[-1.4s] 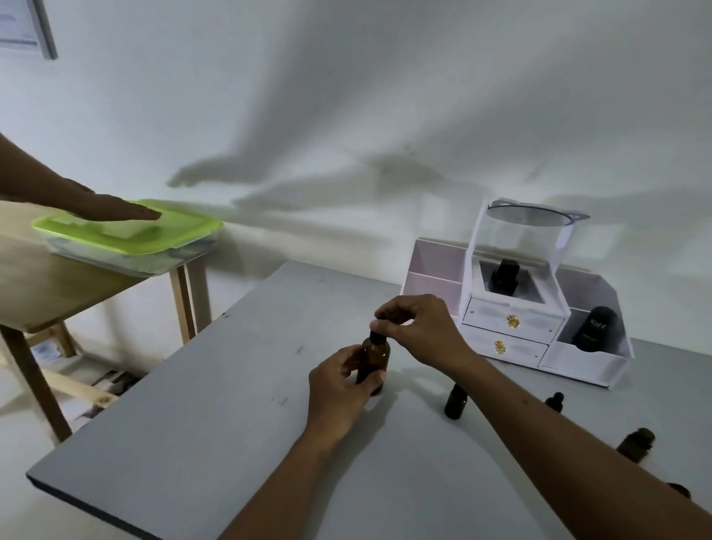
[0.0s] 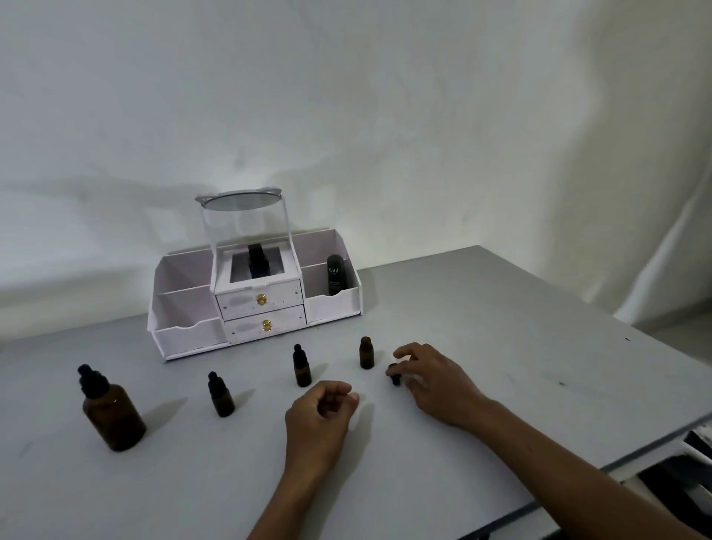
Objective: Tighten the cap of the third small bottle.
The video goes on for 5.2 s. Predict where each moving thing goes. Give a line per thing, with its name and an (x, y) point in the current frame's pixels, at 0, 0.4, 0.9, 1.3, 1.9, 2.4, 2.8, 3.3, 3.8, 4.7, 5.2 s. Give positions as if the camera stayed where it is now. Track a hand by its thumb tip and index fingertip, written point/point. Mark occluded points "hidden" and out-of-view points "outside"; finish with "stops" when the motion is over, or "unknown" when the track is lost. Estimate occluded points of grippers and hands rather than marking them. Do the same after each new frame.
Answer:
small black dropper cap: (395, 375) (402, 332) (369, 313) (362, 336) stops
left hand: (355, 393)/(352, 389) (362, 372)/(348, 352) (378, 350)/(363, 335) (371, 350)/(367, 335) (370, 352)/(368, 337) (371, 352)/(368, 338) (370, 353)/(370, 339) (371, 353)/(368, 337) (372, 352)/(367, 336) (372, 353)/(369, 339) (329, 408)/(314, 382)
right hand: (411, 377)/(389, 371) (402, 336)/(398, 330) (374, 311)/(372, 303) (366, 335)/(364, 328) (362, 341)/(360, 324) (359, 345)/(363, 331) (359, 345)/(363, 328) (363, 341)/(362, 321) (367, 343)/(359, 326) (360, 343)/(362, 327) (370, 336)/(372, 318)

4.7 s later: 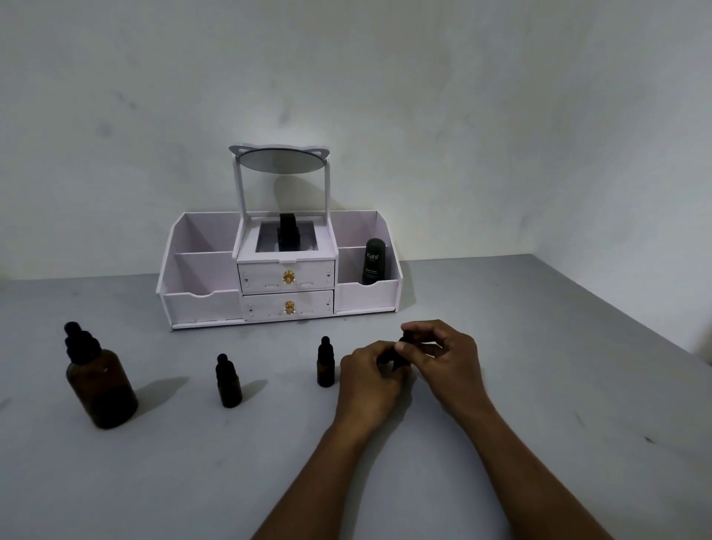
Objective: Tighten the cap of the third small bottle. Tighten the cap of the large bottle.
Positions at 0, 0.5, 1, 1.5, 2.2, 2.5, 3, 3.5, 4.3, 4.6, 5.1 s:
left hand: (410, 361)/(408, 342) (360, 424)/(343, 387) (64, 429)/(35, 398) (93, 395)/(57, 350) (115, 387)/(100, 359) (113, 388)/(100, 359) stops
right hand: (398, 346)/(404, 327) (414, 341)/(421, 319) (173, 380)/(160, 346) (72, 350)/(65, 309) (81, 353)/(77, 316) (63, 359)/(85, 323) (70, 353)/(70, 311) (72, 352)/(66, 318) (59, 356)/(68, 318) (58, 359)/(69, 326) (76, 349)/(69, 321)

